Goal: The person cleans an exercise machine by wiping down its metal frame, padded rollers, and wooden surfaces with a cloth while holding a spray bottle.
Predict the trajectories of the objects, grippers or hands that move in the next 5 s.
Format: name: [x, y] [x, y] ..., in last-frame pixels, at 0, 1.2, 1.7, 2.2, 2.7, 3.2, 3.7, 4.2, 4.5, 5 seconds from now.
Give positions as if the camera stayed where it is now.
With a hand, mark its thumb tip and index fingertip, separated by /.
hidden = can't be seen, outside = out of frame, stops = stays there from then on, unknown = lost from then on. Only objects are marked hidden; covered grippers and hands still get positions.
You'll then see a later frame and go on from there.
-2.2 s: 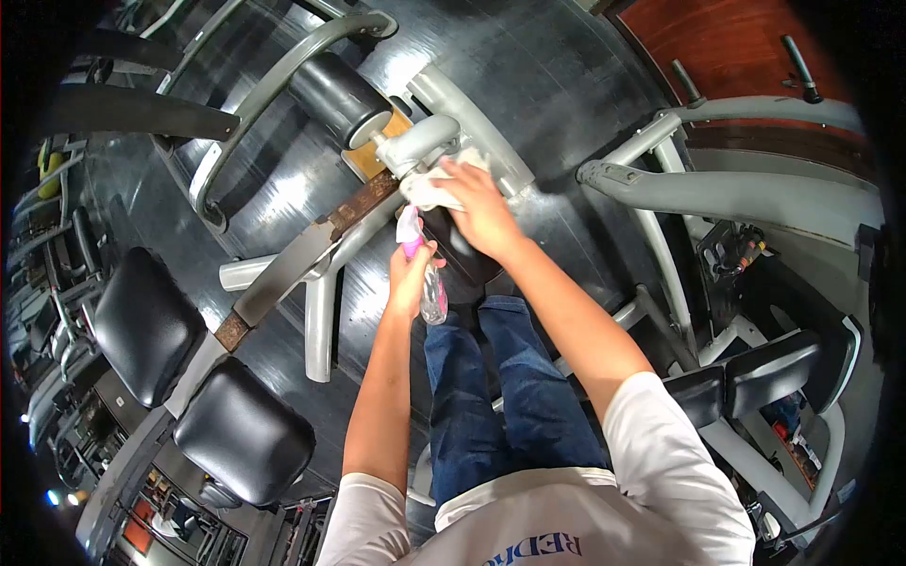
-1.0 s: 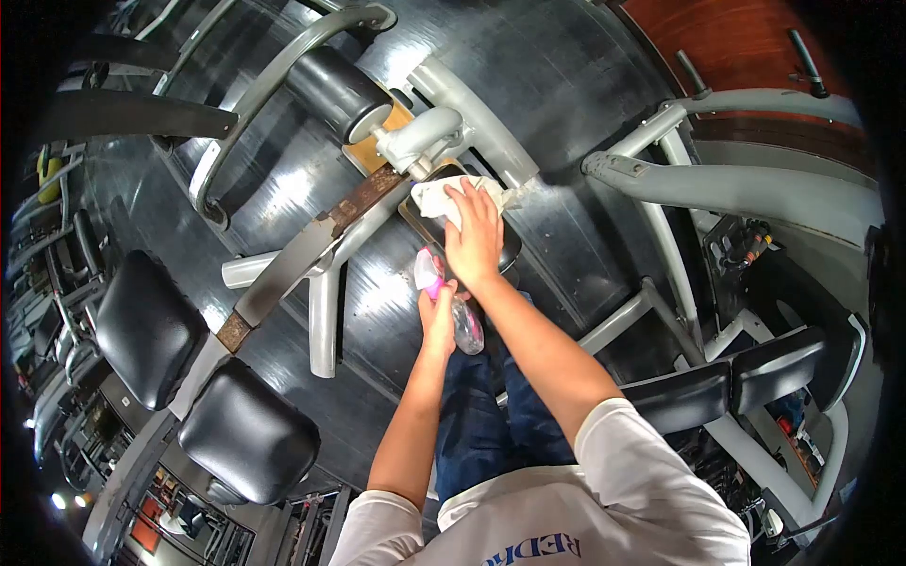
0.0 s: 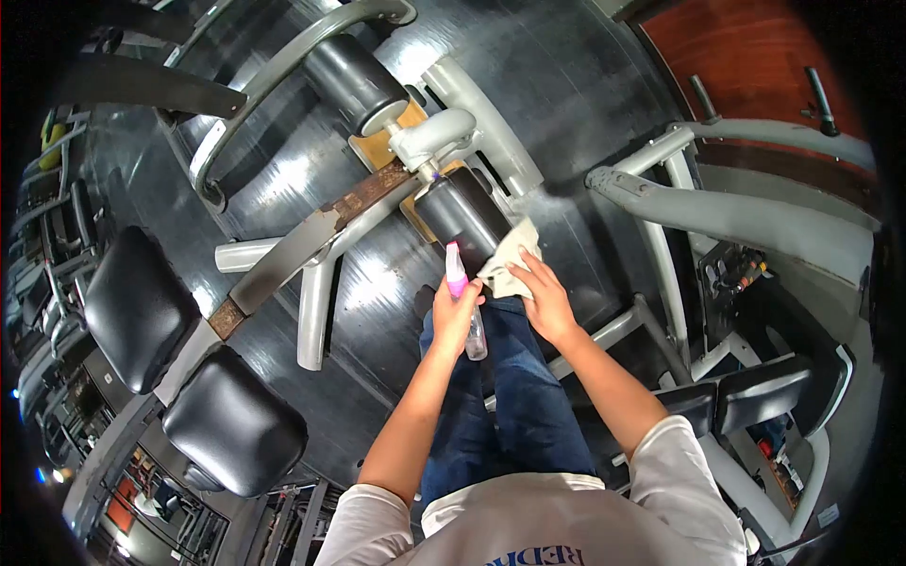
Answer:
clear spray bottle with pink nozzle: [464, 300] [445, 295] [429, 301] [436, 299] [425, 297] [425, 307] [425, 310] [417, 302] [428, 302] [442, 294]
white cleaning cloth: [511, 259] [531, 222] [488, 183] [442, 192] [494, 260] [464, 188] [438, 181] [510, 255] [538, 290] [530, 241]
left hand: [478, 275]/[471, 277] [452, 265]/[443, 250] [436, 274]/[423, 254] [443, 271]/[431, 250] [432, 271]/[420, 249] [430, 283]/[417, 259] [426, 282]/[418, 263] [419, 276]/[410, 257] [437, 280]/[427, 256] [453, 269]/[444, 243]
right hand: [528, 290]/[510, 262] [530, 241]/[531, 228] [491, 197]/[497, 182] [447, 230]/[429, 207] [509, 287]/[499, 263] [473, 201]/[484, 178] [442, 208]/[423, 179] [519, 292]/[502, 265] [543, 290]/[540, 279] [533, 240]/[519, 233]

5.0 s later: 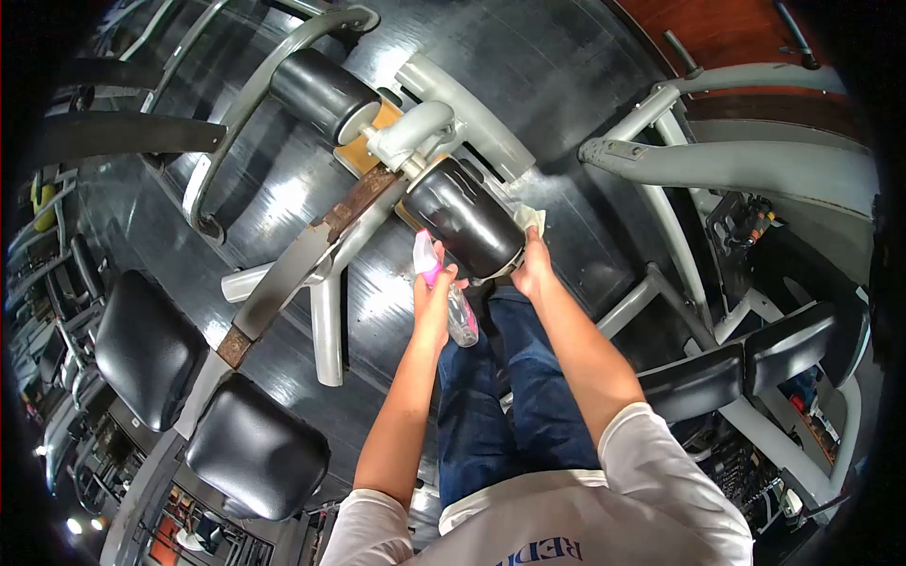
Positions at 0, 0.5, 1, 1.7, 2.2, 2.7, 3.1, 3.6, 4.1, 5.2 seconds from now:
clear spray bottle with pink nozzle: [443, 290] [451, 294] [435, 294] [372, 258] [338, 218] [333, 186] [329, 207] [329, 221] [330, 211] [317, 158]
white cleaning cloth: [528, 224] [522, 289] [440, 120] [389, 167] [388, 166] [399, 162] [397, 166] [393, 164] [393, 165] [429, 73]
left hand: [450, 263]/[439, 239] [456, 266]/[443, 248] [423, 257]/[423, 244] [351, 222]/[374, 214] [339, 187]/[347, 180] [334, 157]/[338, 152] [333, 179]/[337, 176] [334, 195]/[340, 189] [337, 185]/[341, 180] [322, 126]/[327, 144]
right hand: [531, 221]/[516, 217] [543, 277]/[532, 265] [440, 143]/[449, 118] [395, 193]/[381, 169] [396, 192]/[379, 168] [399, 197]/[383, 170] [398, 196]/[382, 171] [397, 193]/[379, 169] [398, 197]/[378, 171] [437, 59]/[435, 56]

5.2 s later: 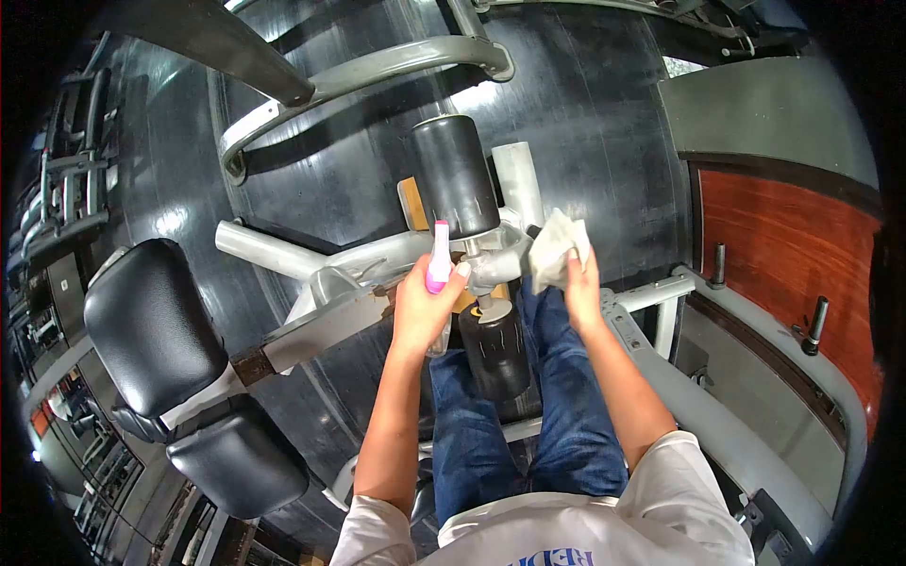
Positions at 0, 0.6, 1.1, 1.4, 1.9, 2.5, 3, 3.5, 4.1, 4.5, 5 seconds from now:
clear spray bottle with pink nozzle: [439, 283] [443, 300] [427, 307] [420, 317] [418, 322] [418, 306] [418, 251] [434, 235] [435, 259] [426, 357] [426, 363]
white cleaning cloth: [556, 248] [512, 107] [481, 222] [517, 183] [443, 206] [516, 152] [452, 142] [490, 119] [507, 220] [456, 99] [479, 240]
left hand: [464, 267]/[449, 267] [470, 282]/[457, 274] [450, 290]/[438, 281] [442, 305]/[429, 295] [441, 306]/[431, 297] [435, 286]/[424, 272] [437, 227]/[430, 242] [458, 211]/[449, 224] [456, 241]/[450, 240] [441, 341]/[431, 321] [440, 351]/[430, 330]
right hand: [572, 247]/[569, 233] [519, 117]/[523, 100] [485, 269]/[473, 250] [528, 182]/[530, 173] [457, 258]/[432, 246] [525, 157]/[535, 143] [460, 171]/[459, 132] [488, 134]/[494, 116] [521, 228]/[518, 211] [452, 126]/[448, 96] [498, 263]/[484, 236]

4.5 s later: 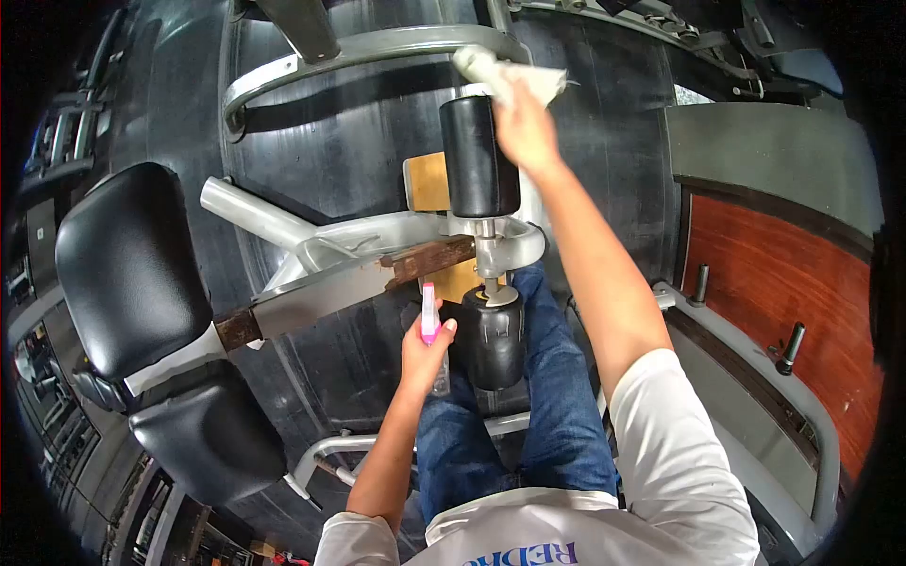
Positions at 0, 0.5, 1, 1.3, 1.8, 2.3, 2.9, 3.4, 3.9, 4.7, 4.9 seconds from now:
clear spray bottle with pink nozzle: [432, 335] [431, 342] [434, 342] [434, 328] [421, 326] [430, 259] [446, 253] [423, 292] [419, 317] [434, 321] [423, 323]
white cleaning cloth: [510, 79] [505, 220] [464, 119] [463, 205] [569, 146] [525, 118] [503, 177] [560, 114] [500, 189] [428, 228] [412, 188]
left hand: [452, 319]/[439, 298] [450, 329]/[438, 307] [454, 328]/[440, 308] [456, 314]/[443, 292] [443, 308]/[429, 284] [450, 245]/[434, 218] [467, 237]/[447, 214] [442, 278]/[425, 252] [438, 302]/[423, 274] [450, 309]/[433, 279] [440, 307]/[427, 285]
right hand: [500, 104]/[501, 75] [520, 245]/[512, 216] [448, 163]/[437, 142] [466, 231]/[463, 212] [568, 155]/[568, 151] [525, 127]/[527, 128] [499, 226]/[486, 190] [550, 102]/[558, 95] [514, 224]/[486, 198] [431, 237]/[434, 228] [422, 167]/[418, 156]

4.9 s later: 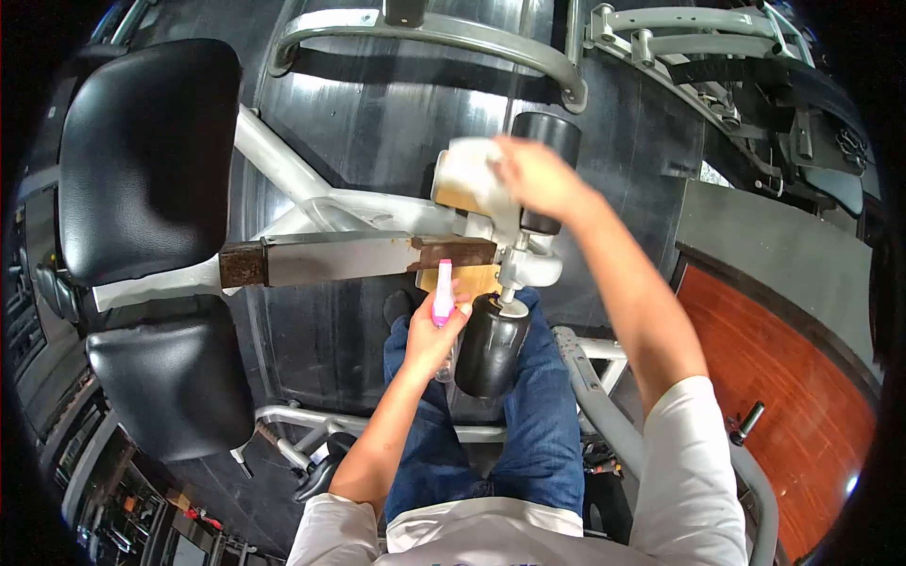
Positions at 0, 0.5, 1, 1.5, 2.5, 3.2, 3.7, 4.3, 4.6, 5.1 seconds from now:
clear spray bottle with pink nozzle: [443, 314] [468, 339] [490, 328] [459, 343] [483, 324] [509, 290] [510, 290] [520, 289] [521, 288] [495, 305]
white cleaning cloth: [478, 180] [537, 248] [582, 276] [495, 241] [620, 301] [540, 238] [566, 260] [552, 252] [548, 256] [549, 270]
left hand: [467, 303]/[456, 278] [499, 339]/[477, 331] [520, 324]/[500, 318] [487, 338]/[478, 326] [509, 325]/[495, 305] [526, 300]/[517, 284] [525, 302]/[518, 285] [536, 300]/[521, 284] [536, 298]/[523, 278] [521, 315]/[499, 299]
right hand: [497, 164]/[494, 151] [562, 243]/[552, 233] [565, 303]/[577, 278] [479, 280]/[479, 271] [608, 316]/[611, 308] [554, 241]/[547, 238] [575, 265]/[559, 259] [560, 266]/[554, 262] [552, 279]/[557, 254] [518, 291]/[537, 260]

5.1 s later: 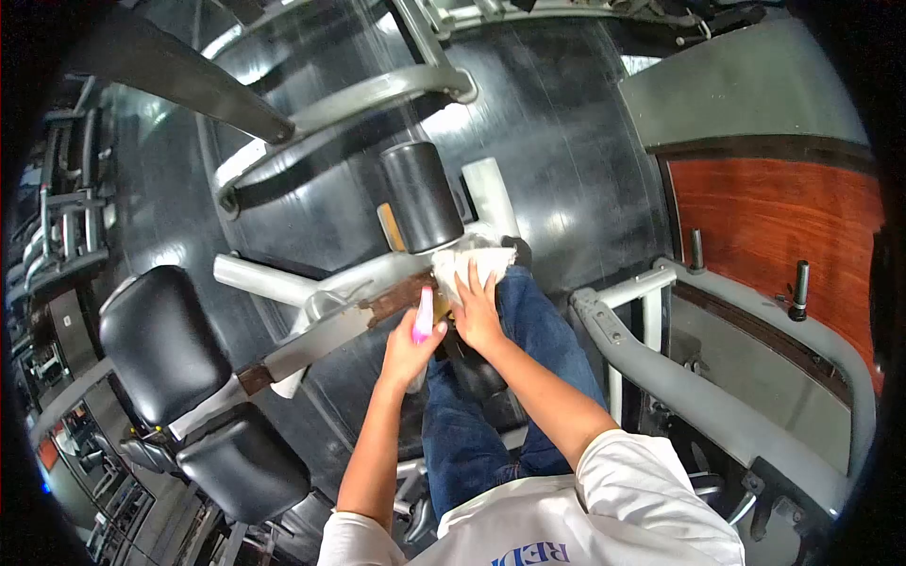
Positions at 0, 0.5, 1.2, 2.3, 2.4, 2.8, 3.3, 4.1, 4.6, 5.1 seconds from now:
clear spray bottle with pink nozzle: [423, 325] [377, 486] outside outside outside outside outside outside outside [654, 565]
white cleaning cloth: [470, 269] [461, 323] [419, 543] outside outside outside outside outside [658, 529] [698, 519]
left hand: [446, 323]/[430, 318] [400, 479]/[382, 461] outside/[339, 548] outside outside outside outside outside outside/[638, 535] [681, 559]/[686, 526]
right hand: [453, 300]/[453, 268] [470, 322]/[470, 319] [444, 562]/[425, 511] outside outside outside outside/[633, 559] [746, 555]/[726, 558] [708, 521]/[683, 496] [697, 526]/[702, 510]

